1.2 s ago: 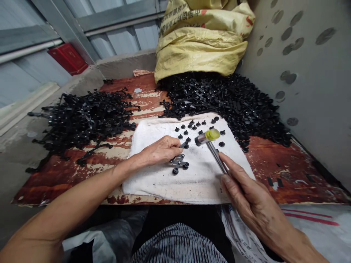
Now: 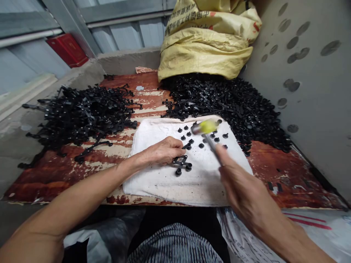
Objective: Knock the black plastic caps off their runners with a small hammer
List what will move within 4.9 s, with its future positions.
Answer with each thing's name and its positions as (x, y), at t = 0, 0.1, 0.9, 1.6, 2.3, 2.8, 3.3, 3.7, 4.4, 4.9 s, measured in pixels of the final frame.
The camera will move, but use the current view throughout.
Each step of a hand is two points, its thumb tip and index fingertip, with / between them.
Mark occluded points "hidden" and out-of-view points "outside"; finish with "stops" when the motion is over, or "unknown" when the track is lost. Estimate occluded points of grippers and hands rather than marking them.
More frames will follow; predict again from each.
small hammer with yellow tip: (217, 152) (209, 157) (220, 170) (255, 171) (257, 174) (257, 174) (255, 174) (253, 173) stops
black plastic runner: (182, 161) (181, 160) (196, 188) (195, 158) (196, 155) stops
left hand: (186, 153)/(177, 154) (186, 153)/(177, 154) (204, 175)/(191, 179) (198, 154)/(193, 164) (200, 152)/(196, 157) (203, 152)/(197, 156) stops
right hand: (222, 173)/(213, 144) (221, 173)/(208, 145) (209, 166)/(211, 170) (240, 167)/(232, 171) (247, 169)/(241, 172) (247, 170)/(241, 172) (247, 170)/(238, 170) (248, 170)/(236, 168) stops

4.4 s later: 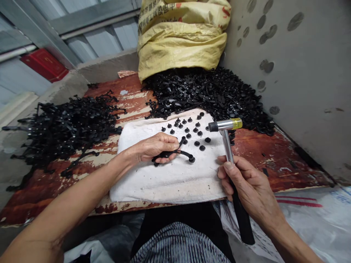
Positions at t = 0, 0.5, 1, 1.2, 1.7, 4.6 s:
small hammer with yellow tip: (230, 164) (230, 163) (213, 146) (206, 142) (200, 147) (245, 147)
right hand: (225, 161)/(217, 161) (225, 162)/(217, 161) (219, 162)/(205, 134) (221, 161)/(206, 131) (220, 164)/(203, 135) (231, 146)/(240, 143)

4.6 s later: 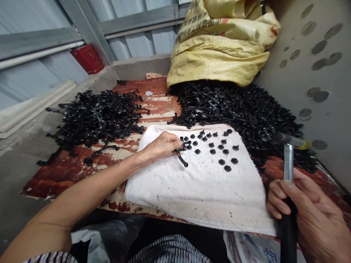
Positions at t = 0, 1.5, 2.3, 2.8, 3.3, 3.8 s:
small hammer with yellow tip: (288, 183) (288, 184) (289, 184) (222, 165) (228, 154) (217, 156)
right hand: (271, 177)/(280, 175) (271, 177)/(277, 171) (271, 177)/(278, 172) (232, 184)/(219, 154) (224, 174)/(215, 142) (218, 173)/(206, 145)

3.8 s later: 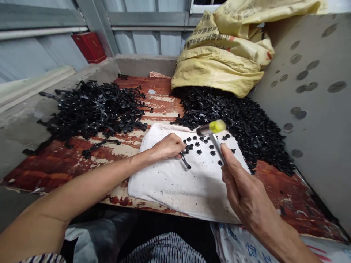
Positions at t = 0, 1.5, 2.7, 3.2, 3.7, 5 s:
small hammer with yellow tip: (221, 155) (250, 179) (238, 173) (240, 176) (239, 175) (228, 161)
black plastic runner: (183, 155) (192, 154) (193, 150) stops
left hand: (184, 145)/(181, 153) (194, 150)/(194, 148) (196, 148)/(196, 146) (192, 146)/(194, 144) stops
right hand: (221, 170)/(212, 145) (241, 172)/(239, 177) (226, 168)/(223, 174) (228, 171)/(226, 179) (227, 172)/(225, 179) (236, 178)/(232, 149)

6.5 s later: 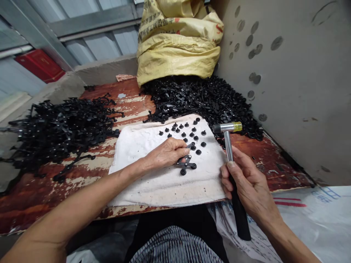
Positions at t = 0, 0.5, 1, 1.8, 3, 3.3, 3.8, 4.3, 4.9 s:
small hammer with yellow tip: (231, 165) (232, 165) (232, 165) hidden (215, 155) (217, 162) (222, 168) (246, 169) (246, 169)
black plastic runner: (185, 160) (186, 160) (187, 160) (184, 160) (185, 159) (193, 176) (195, 162) stops
left hand: (190, 152)/(183, 161) (191, 151)/(183, 161) (191, 151)/(184, 161) (189, 151)/(180, 156) (188, 151)/(180, 156) (198, 166)/(191, 174) (193, 161)/(188, 170) (195, 156)/(191, 163) (196, 157)/(192, 163)

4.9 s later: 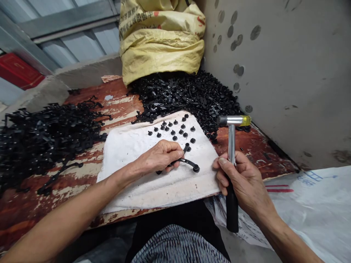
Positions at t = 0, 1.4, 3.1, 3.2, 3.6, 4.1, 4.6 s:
small hammer with yellow tip: (231, 162) (209, 157) hidden hidden (237, 145) (243, 149) (256, 156)
black plastic runner: hidden hidden (142, 115) (141, 111) (163, 109) (170, 107) (181, 118)
left hand: (184, 154)/(180, 162) (183, 156)/(174, 167) (141, 106)/(136, 106) (138, 101)/(133, 99) (144, 85)/(140, 81) (168, 106)/(163, 106) (180, 115)/(176, 109)
right hand: (220, 157)/(223, 161) (227, 175)/(212, 147) unknown

